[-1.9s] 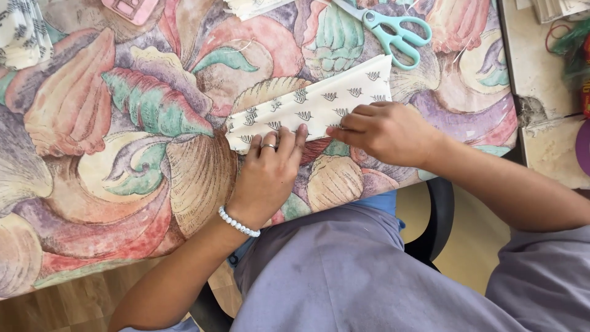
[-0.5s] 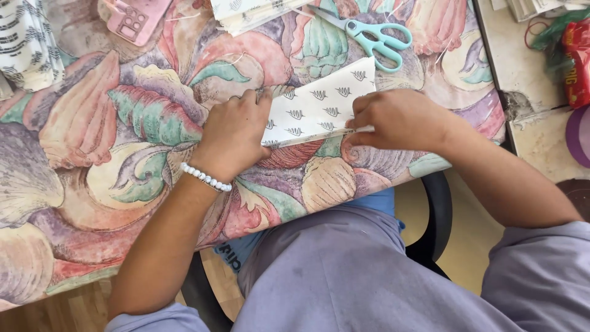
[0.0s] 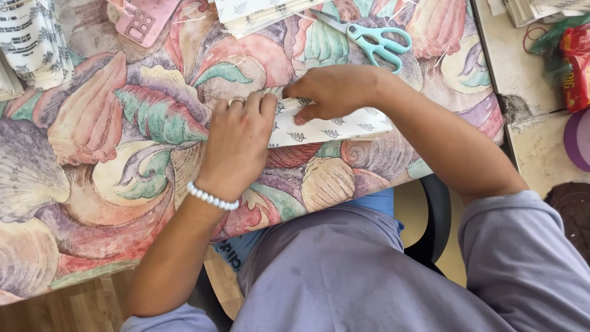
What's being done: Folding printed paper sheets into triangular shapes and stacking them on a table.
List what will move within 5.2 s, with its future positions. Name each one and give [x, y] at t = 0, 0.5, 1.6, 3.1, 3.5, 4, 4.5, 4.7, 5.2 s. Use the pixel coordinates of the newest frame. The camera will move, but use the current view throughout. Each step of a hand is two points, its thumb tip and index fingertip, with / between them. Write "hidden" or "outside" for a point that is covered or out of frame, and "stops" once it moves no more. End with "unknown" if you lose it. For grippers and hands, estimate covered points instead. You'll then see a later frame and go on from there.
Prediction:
stack of folded fern-print papers: [318, 120] [328, 70] [469, 67] [472, 71] stops
teal-handled scissors: [367, 37] [367, 37] [367, 37] [373, 80] [417, 79] [391, 59] stops
white fern-print paper sheet: [263, 9] [263, 9] [263, 9] [263, 9] [263, 9] outside outside outside outside
left hand: [251, 134]/[272, 103] [343, 116]/[297, 70] [470, 97]/[422, 32] [372, 73]/[394, 67] [265, 1]/outside outside [244, 23]/[244, 10] [240, 25]/[246, 6] [255, 20]/[252, 6]
right hand: [296, 123]/[297, 105] [326, 113]/[320, 95] [484, 83]/[480, 43] [381, 94]/[398, 56] [342, 36]/[340, 14] outside outside [258, 6]/[250, 3] outside

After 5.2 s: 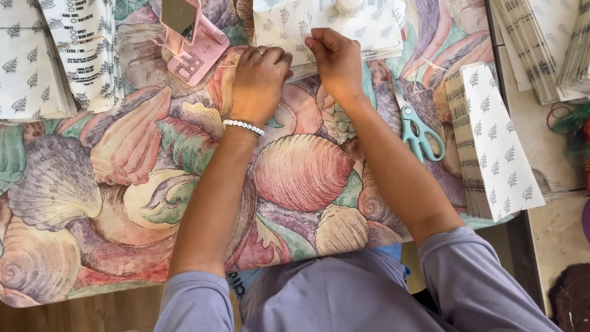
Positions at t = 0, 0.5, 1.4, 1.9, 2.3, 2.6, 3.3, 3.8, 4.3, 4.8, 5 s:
white fern-print paper sheet: [323, 25] [322, 24] [282, 53] [263, 153] [296, 184] [297, 182] [303, 174] [300, 164] [305, 191] [308, 181] [311, 186]
left hand: [290, 73]/[289, 60] [282, 59]/[287, 45] [243, 63]/[236, 85] [222, 170]/[214, 154] [239, 174]/[243, 171] [243, 190]/[246, 188] [242, 205]/[244, 190] [229, 189]/[234, 175] [229, 196]/[236, 178] [241, 201]/[243, 191] [243, 203]/[250, 187]
right hand: [307, 41]/[308, 45] [301, 53]/[301, 38] [329, 27]/[317, 18] [300, 156]/[286, 90] [358, 183]/[355, 124] [359, 182]/[380, 130] [360, 173]/[389, 137] [362, 165]/[394, 134] [369, 173]/[391, 139] [375, 174]/[396, 144] [375, 178]/[392, 146]

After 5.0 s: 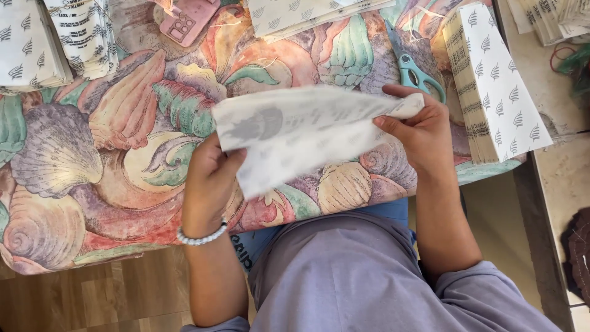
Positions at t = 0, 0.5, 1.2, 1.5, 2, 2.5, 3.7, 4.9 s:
white fern-print paper sheet: [309, 127] [301, 113] [303, 129] [312, 123] [304, 133] [310, 118] [282, 114] [306, 152]
left hand: [241, 148]/[248, 132] [229, 135]/[227, 121] [246, 129]/[246, 119] [247, 131]/[260, 126] [239, 130]/[241, 132] [234, 132]/[243, 122] [234, 141]/[243, 133] [251, 107]/[256, 104]
right hand: [373, 122]/[389, 88] [365, 117]/[383, 92] [372, 119]/[387, 100] [369, 120]/[388, 93] [375, 117]/[391, 90] [366, 120]/[383, 95] [322, 75]/[316, 80] [292, 100]/[296, 99]

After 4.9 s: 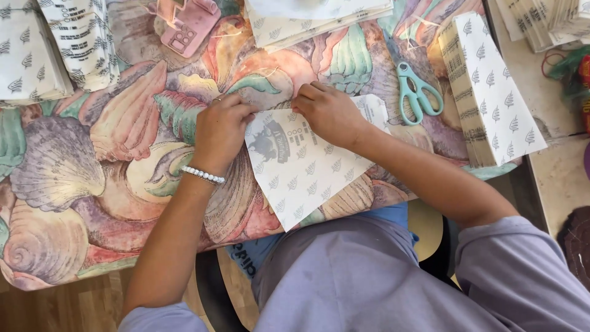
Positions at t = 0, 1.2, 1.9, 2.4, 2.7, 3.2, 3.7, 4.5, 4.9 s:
white fern-print paper sheet: [309, 159] [310, 157] [316, 154] [324, 146] [322, 154] [323, 155] [324, 148] [315, 152] [318, 147]
left hand: [254, 116]/[258, 113] [250, 130]/[255, 125] [270, 140]/[277, 113] [273, 142]/[276, 112] [271, 145]/[277, 113] [273, 145]/[287, 117] [280, 135]/[294, 110] [286, 135]/[298, 111] [273, 142]/[280, 116]
right hand: [294, 108]/[298, 107] [290, 120]/[301, 119] [300, 119]/[292, 117] [360, 101]/[345, 101] [360, 109]/[328, 107] [360, 112]/[327, 110] [359, 111]/[340, 108] [321, 114]/[321, 114] [354, 111]/[349, 110]

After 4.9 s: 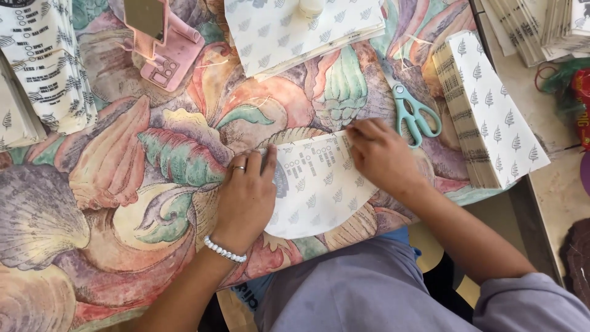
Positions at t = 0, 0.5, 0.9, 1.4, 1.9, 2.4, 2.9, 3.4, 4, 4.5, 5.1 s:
white fern-print paper sheet: [315, 180] [316, 184] [311, 186] [314, 190] [320, 183] [335, 177] [337, 140] [343, 178] [316, 156] [333, 171] [324, 169]
left hand: [268, 177]/[274, 149] [267, 176]/[272, 147] [266, 178]/[269, 148] [266, 179]/[267, 150] [278, 168]/[275, 148] [322, 156]/[318, 145] [288, 158]/[291, 152] [268, 193]/[247, 152] [245, 172]/[247, 167] [271, 215]/[274, 208] [273, 217]/[275, 208]
right hand: [350, 140]/[346, 138] [358, 141]/[351, 138] [296, 153]/[291, 150] [290, 157]/[285, 152] [369, 134]/[365, 133] [398, 133]/[430, 92] [344, 138]/[347, 136] [323, 161]/[323, 150] [292, 226]/[290, 218] [302, 226]/[295, 222] [304, 202]/[303, 202]

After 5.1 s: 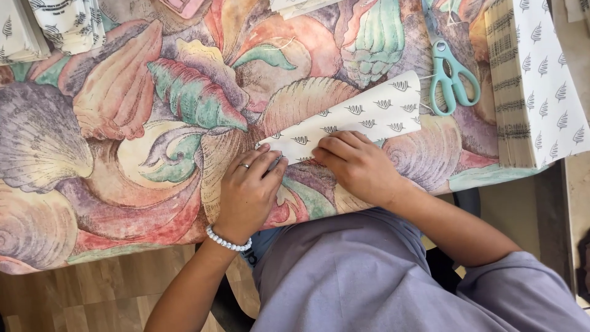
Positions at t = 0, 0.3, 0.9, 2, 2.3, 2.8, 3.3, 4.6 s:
white fern-print paper sheet: [346, 122] [345, 117] [345, 119] [345, 119] [344, 121] [342, 118] [331, 124] [341, 116]
left hand: [284, 169]/[288, 160] [287, 168]/[289, 160] [281, 165]/[284, 160] [274, 170]/[289, 158] [276, 169]/[291, 158] [274, 173]/[289, 158] [275, 177]/[314, 151] [296, 164]/[306, 150]
right hand: [320, 154]/[318, 155] [322, 154]/[321, 154] [344, 151]/[342, 150] [375, 143]/[373, 142] [369, 143]/[369, 142] [299, 142]/[298, 124] [369, 89]/[378, 75] [357, 141]/[356, 126]

